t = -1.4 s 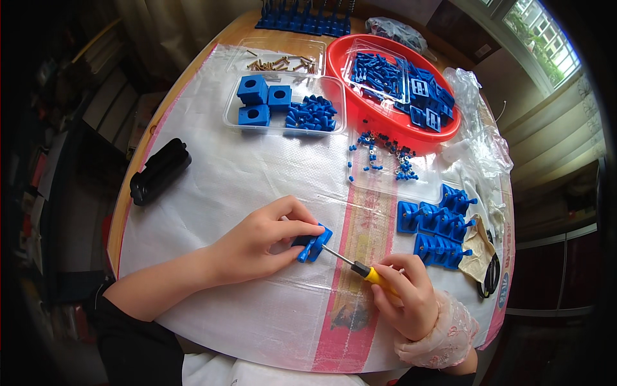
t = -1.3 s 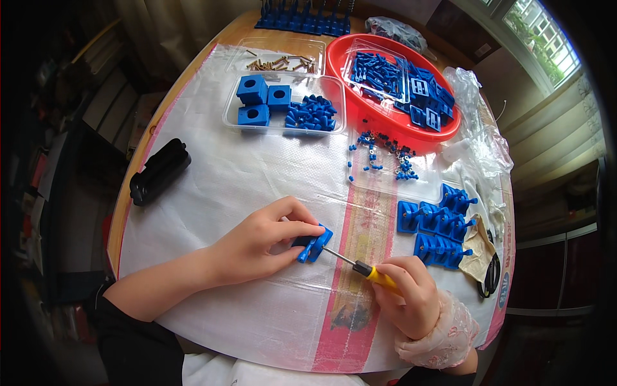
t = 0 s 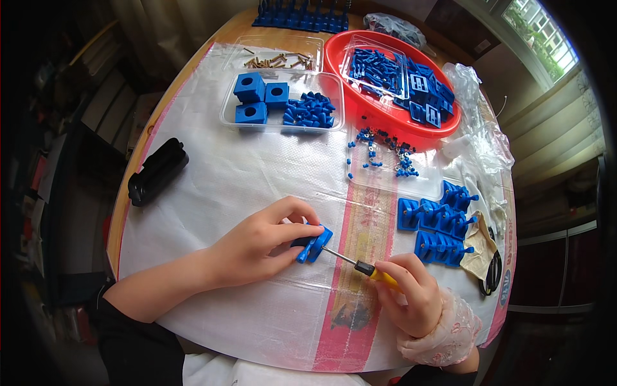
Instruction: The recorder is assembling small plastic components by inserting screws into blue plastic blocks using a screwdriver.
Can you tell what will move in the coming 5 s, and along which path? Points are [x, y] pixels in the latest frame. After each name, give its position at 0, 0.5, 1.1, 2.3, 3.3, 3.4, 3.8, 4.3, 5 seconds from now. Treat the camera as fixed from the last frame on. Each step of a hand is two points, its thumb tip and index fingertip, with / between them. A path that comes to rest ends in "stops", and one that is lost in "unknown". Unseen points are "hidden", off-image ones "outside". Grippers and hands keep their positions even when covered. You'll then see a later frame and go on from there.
right hand: [377, 284]/[379, 263] [378, 285]/[380, 261] [372, 289]/[377, 269] [368, 295]/[372, 268] [369, 294]/[375, 271] [369, 293]/[375, 270] [373, 295]/[371, 268] [372, 296]/[369, 271] [376, 292]/[375, 268]

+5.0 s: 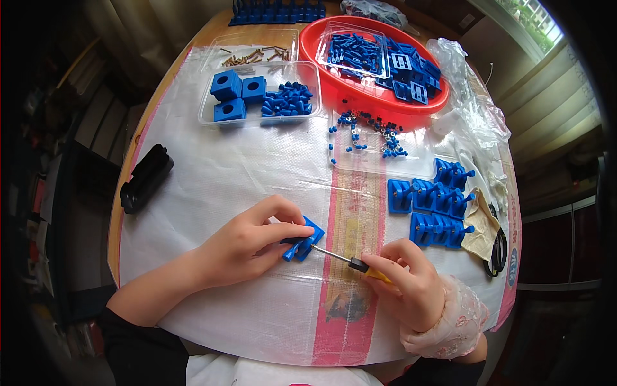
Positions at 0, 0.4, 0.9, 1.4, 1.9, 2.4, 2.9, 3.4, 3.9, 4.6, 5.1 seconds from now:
yellow-handled screwdriver: [359, 265] [358, 264] [358, 262] [359, 263] [357, 265] [357, 267] [354, 266] [363, 270] [376, 274] [343, 264] [343, 263]
blue plastic block assembly with lever: [304, 240] [302, 241] [304, 241] [303, 241] [303, 241] [302, 240] [302, 239] [303, 239] [305, 247] [319, 275] [316, 273]
left hand: [286, 250]/[312, 237] [283, 249]/[314, 236] [285, 249]/[314, 237] [284, 248]/[313, 236] [283, 247]/[315, 236] [283, 248]/[314, 236] [284, 246]/[313, 234] [286, 247]/[313, 234] [289, 254]/[314, 241] [302, 280]/[322, 269] [296, 275]/[319, 269]
right hand: [372, 281]/[367, 255] [369, 281]/[361, 257] [366, 280]/[363, 254] [368, 277]/[370, 251] [367, 279]/[373, 266] [368, 281]/[362, 257] [368, 281]/[359, 257] [373, 284]/[369, 260] [375, 281]/[376, 259] [336, 283]/[335, 261] [338, 281]/[336, 265]

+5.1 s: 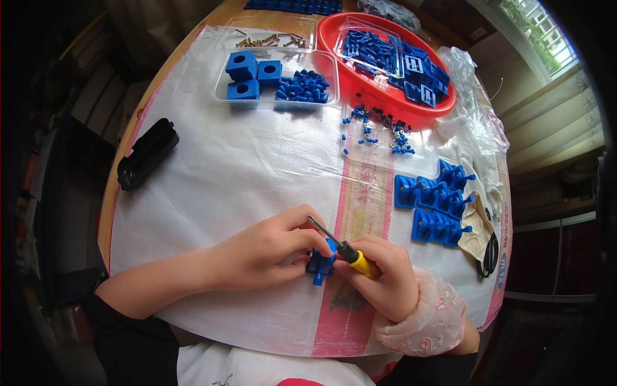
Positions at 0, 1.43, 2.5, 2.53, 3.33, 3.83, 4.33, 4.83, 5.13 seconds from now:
yellow-handled screwdriver: [348, 253] [376, 271] [375, 267] [375, 269] [377, 265] [377, 266] [380, 268] [381, 265] [388, 251]
left hand: [302, 263]/[326, 257] [305, 273]/[321, 252] [305, 269]/[323, 250] [305, 270]/[323, 250] [306, 270]/[325, 252] [305, 268]/[324, 250] [308, 273]/[326, 253] [304, 269]/[324, 250] [310, 279]/[326, 250]
right hand: [342, 271]/[341, 255] [389, 286]/[385, 266] [386, 280]/[386, 261] [387, 281]/[386, 262] [389, 283]/[382, 256] [388, 285]/[379, 257] [387, 285]/[377, 266] [386, 277]/[384, 257] [392, 279]/[391, 258]

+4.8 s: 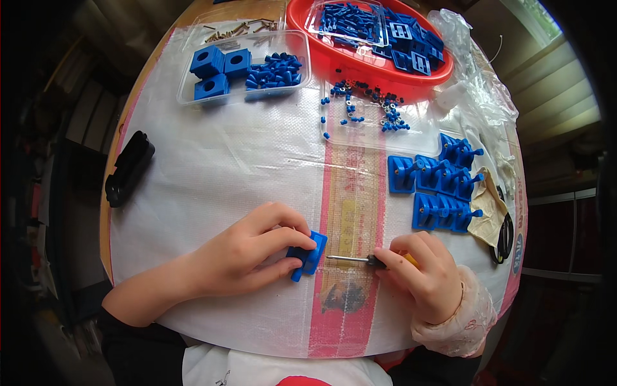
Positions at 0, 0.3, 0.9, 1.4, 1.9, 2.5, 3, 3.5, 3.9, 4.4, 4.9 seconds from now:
yellow-handled screwdriver: [376, 262] [382, 245] [391, 227] stops
blue plastic block assembly with lever: [308, 255] [305, 258] [294, 241] [312, 255] [303, 238] [314, 228] [319, 232] [316, 241] [311, 246] [316, 254] [316, 255]
left hand: [293, 269]/[311, 248] [300, 279]/[313, 249] [296, 259]/[311, 226] [294, 267]/[303, 255] [293, 255]/[292, 237] [289, 263]/[312, 221] [287, 259]/[316, 217] [293, 271]/[316, 229] [294, 268]/[313, 231] [277, 252]/[298, 231] [287, 260]/[300, 243]
right hand: [386, 272]/[380, 251] [391, 276]/[386, 254] [323, 268]/[307, 232] [320, 266]/[302, 234] [317, 267]/[303, 233] [328, 250]/[317, 227] [333, 243]/[324, 223] [332, 247]/[331, 223] [338, 253]/[323, 231] [350, 255]/[326, 240] [338, 270]/[311, 239]

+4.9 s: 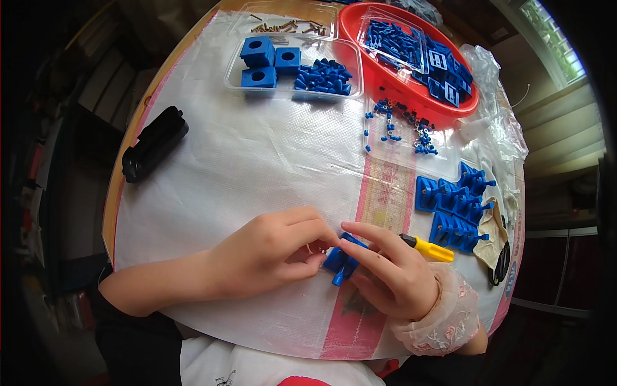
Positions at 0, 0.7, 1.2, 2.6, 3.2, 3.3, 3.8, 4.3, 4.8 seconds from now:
blue plastic block assembly with lever: [343, 259] [339, 281] [350, 283] [352, 297] [354, 298] [353, 299] [352, 299] [352, 298] [348, 286]
left hand: [316, 261]/[333, 246] [324, 289]/[340, 275] [326, 296]/[338, 282] [323, 314]/[337, 315] [327, 316]/[336, 300] [328, 317]/[337, 300] [328, 315]/[338, 307] [325, 315]/[338, 305] [323, 300]/[336, 288]
right hand: [360, 275]/[343, 243] [349, 291]/[346, 262] [357, 294]/[352, 275] [372, 302]/[369, 300] [375, 306]/[368, 304] [374, 305]/[369, 304] [374, 303]/[370, 305] [372, 302]/[361, 301] [364, 301]/[353, 279]

